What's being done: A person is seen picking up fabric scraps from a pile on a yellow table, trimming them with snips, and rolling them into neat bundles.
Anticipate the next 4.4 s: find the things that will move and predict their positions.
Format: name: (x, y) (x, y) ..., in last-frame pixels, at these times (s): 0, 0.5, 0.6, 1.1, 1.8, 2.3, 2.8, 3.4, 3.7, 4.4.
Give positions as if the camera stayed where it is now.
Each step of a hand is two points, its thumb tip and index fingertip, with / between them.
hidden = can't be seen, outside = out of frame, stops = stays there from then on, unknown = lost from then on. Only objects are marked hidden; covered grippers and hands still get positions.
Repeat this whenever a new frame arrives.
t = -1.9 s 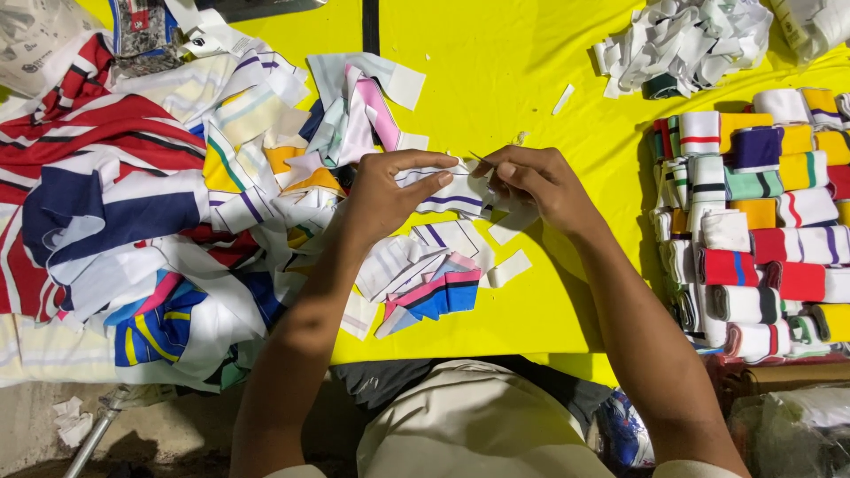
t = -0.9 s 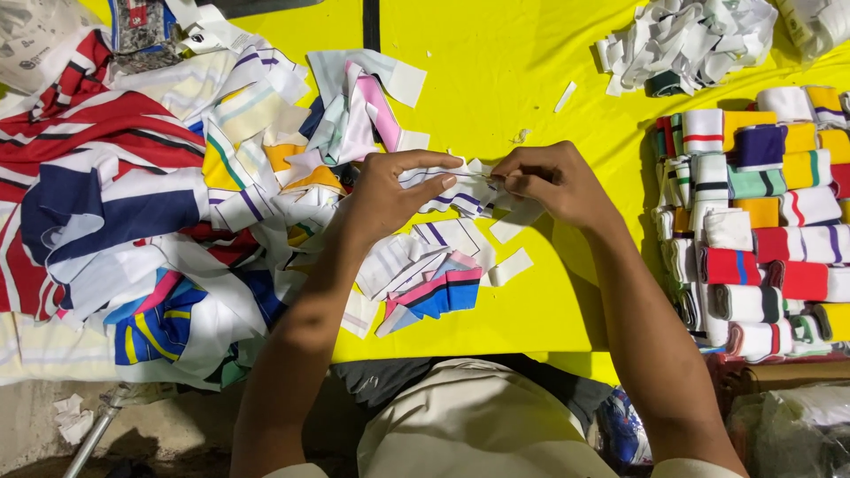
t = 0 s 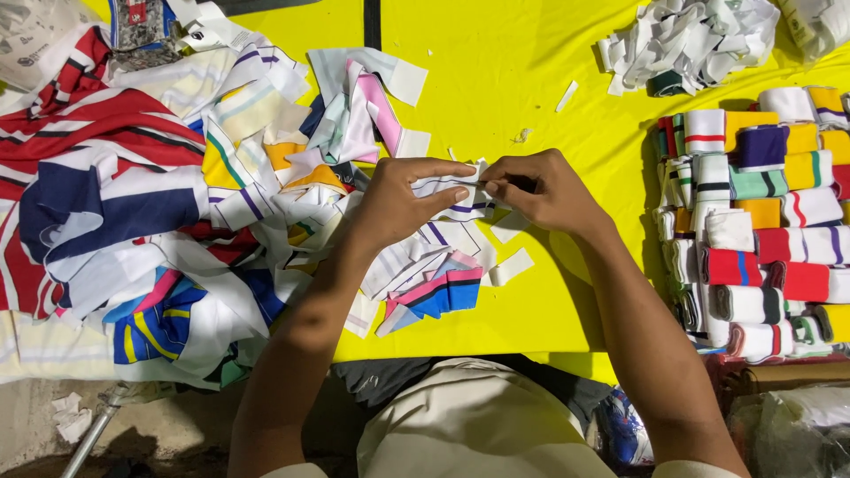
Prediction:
green-handled thread snips: (494, 183) (494, 181) (494, 180) (495, 178) (505, 162) (503, 166) (503, 164) (509, 159) stops
left hand: (463, 191)/(471, 167) (465, 190)/(472, 163) (465, 189)/(472, 163) (462, 185)/(469, 159) (466, 189)/(469, 178) (457, 186)/(456, 176) (461, 190)/(451, 183) (458, 189)/(474, 172) (448, 177)/(473, 173) (457, 187)/(474, 184)
right hand: (491, 182)/(481, 188) (493, 179)/(481, 185) (492, 179)/(480, 185) (495, 178)/(480, 182) (479, 188)/(472, 173) (482, 184)/(479, 183) (482, 184)/(477, 183) (483, 175)/(480, 175) stops

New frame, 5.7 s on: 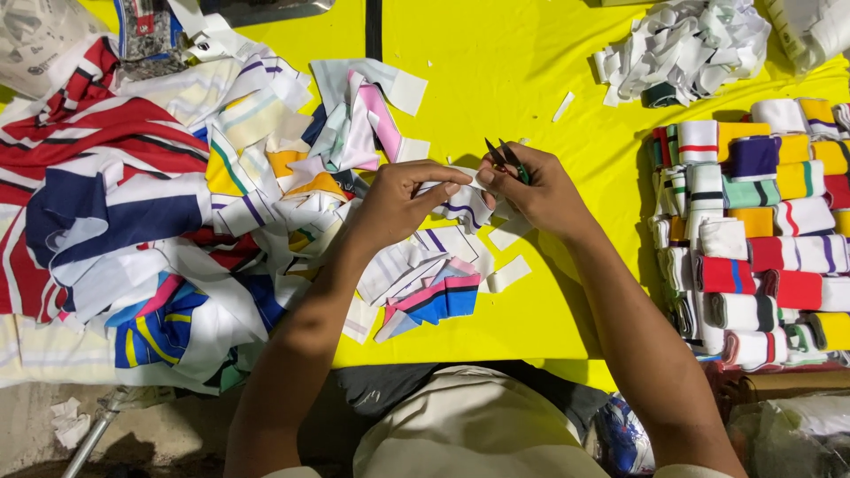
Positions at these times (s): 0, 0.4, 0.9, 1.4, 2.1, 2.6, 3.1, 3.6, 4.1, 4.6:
green-handled thread snips: (510, 162) (510, 159) (511, 159) (508, 163) (514, 170) (487, 178) (487, 184) stops
right hand: (483, 173)/(477, 175) (484, 170)/(480, 173) (484, 171)/(480, 173) (485, 177)/(480, 178) (483, 171)/(480, 161) (493, 170)/(475, 177) (490, 183)/(477, 185) (487, 179)/(472, 189) stops

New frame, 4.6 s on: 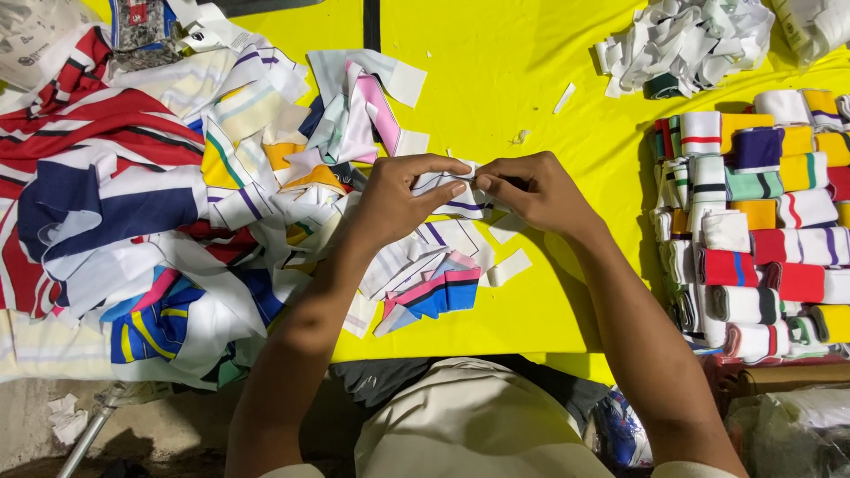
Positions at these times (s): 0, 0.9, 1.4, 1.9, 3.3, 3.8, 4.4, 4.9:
green-handled thread snips: (489, 179) (489, 178) (508, 155) (496, 167) (486, 171) (491, 175) stops
left hand: (463, 187)/(470, 167) (460, 180)/(467, 161) (458, 190)/(461, 164) (463, 186)/(447, 191) (449, 174)/(456, 159) (454, 179)/(459, 160) (460, 186)/(468, 165) (461, 185)/(466, 163)
right hand: (480, 176)/(468, 184) (481, 173)/(470, 181) (483, 175)/(466, 145) (477, 183)/(474, 185) (497, 170)/(473, 168) (490, 176)/(476, 175) (482, 179)/(469, 177) (481, 178)/(468, 176)

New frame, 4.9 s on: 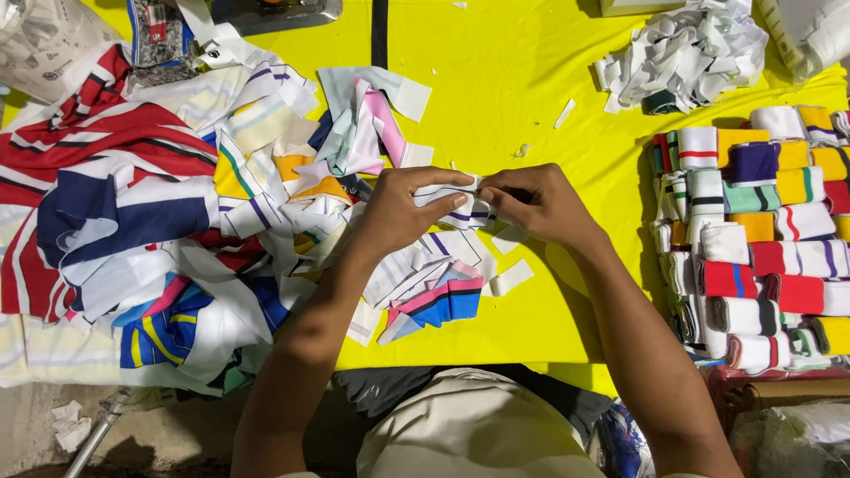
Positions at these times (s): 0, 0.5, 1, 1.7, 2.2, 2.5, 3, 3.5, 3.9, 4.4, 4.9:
white fabric strip with purple stripes: (464, 207) (463, 203) (466, 205) (466, 204) (473, 191) (471, 186) (476, 178) (483, 213) (479, 226) (471, 215) (475, 211)
green-handled thread snips: (497, 191) (497, 188) (500, 178) (506, 177) (529, 156) (524, 163) (523, 160) (517, 181) (515, 185) (513, 177) (515, 170)
left hand: (464, 198)/(470, 177) (460, 194)/(469, 173) (467, 194)/(469, 178) (455, 183)/(438, 187) (454, 189)/(467, 162) (450, 173)/(442, 142) (474, 188)/(467, 168) (494, 223)/(475, 207) (480, 212)/(452, 213) (472, 200)/(457, 198) (465, 192)/(486, 187)
right hand: (484, 191)/(471, 190) (488, 185)/(475, 189) (482, 192)/(473, 179) (483, 192)/(488, 193) (504, 174)/(505, 176) (499, 181)/(498, 181) (494, 178)/(493, 177) (492, 196)/(491, 201) (491, 201)/(488, 204) (491, 195)/(487, 197) (491, 186)/(491, 189)

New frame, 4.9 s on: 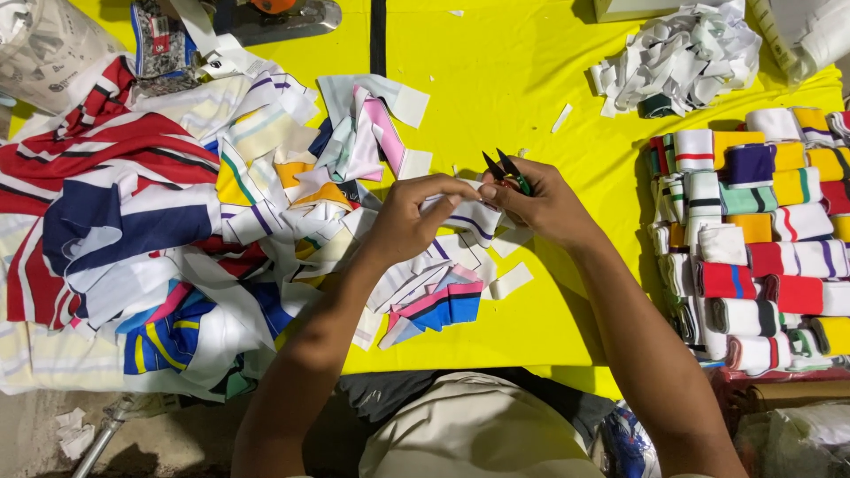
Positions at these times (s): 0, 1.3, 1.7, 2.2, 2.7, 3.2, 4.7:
green-handled thread snips: (509, 174) (494, 193) (494, 194) (492, 193) (484, 179) (500, 183) (510, 173)
left hand: (459, 196)/(479, 191) (458, 198)/(463, 172) (463, 202)/(468, 177) (464, 201)/(468, 177) (440, 186)/(450, 157) (460, 201)/(462, 194) (442, 192)/(469, 204)
right hand: (485, 190)/(485, 193) (488, 193)/(471, 186) (481, 192)/(466, 190) (481, 190)/(468, 191) (498, 172)/(476, 179) (473, 197)/(471, 195) (481, 185)/(480, 180)

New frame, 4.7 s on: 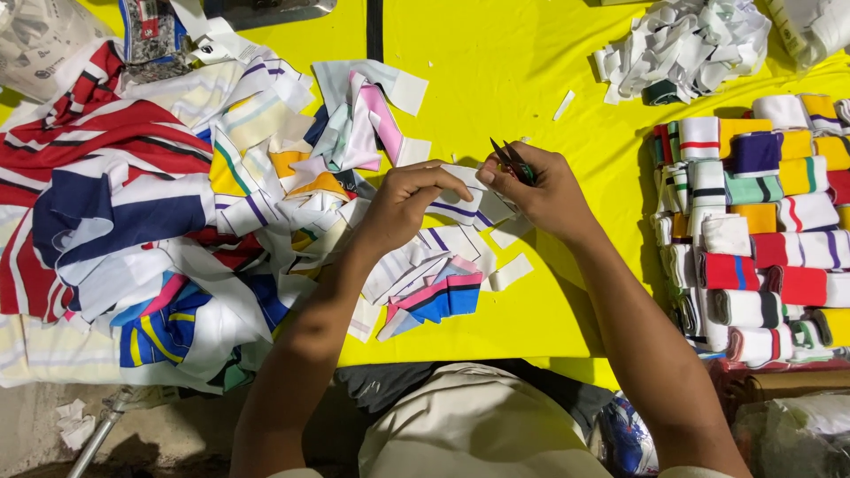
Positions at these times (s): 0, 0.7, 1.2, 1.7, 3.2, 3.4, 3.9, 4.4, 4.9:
green-handled thread snips: (513, 163) (525, 166) (498, 183) (497, 186) (509, 161) (504, 171) (517, 166) (526, 156) (525, 157)
left hand: (444, 183)/(471, 195) (457, 187)/(466, 170) (456, 188)/(460, 166) (463, 193)/(468, 170) (462, 188)/(463, 163) (461, 189)/(460, 179) (453, 182)/(443, 171) (452, 194)/(475, 177) (453, 187)/(473, 174)
right hand: (483, 176)/(483, 171) (495, 163)/(486, 151) (492, 183)/(473, 178) (484, 184)/(469, 181) (488, 182)/(476, 160) (477, 187)/(477, 176) (485, 182)/(486, 184) (497, 176)/(498, 177) (495, 173)/(495, 176)

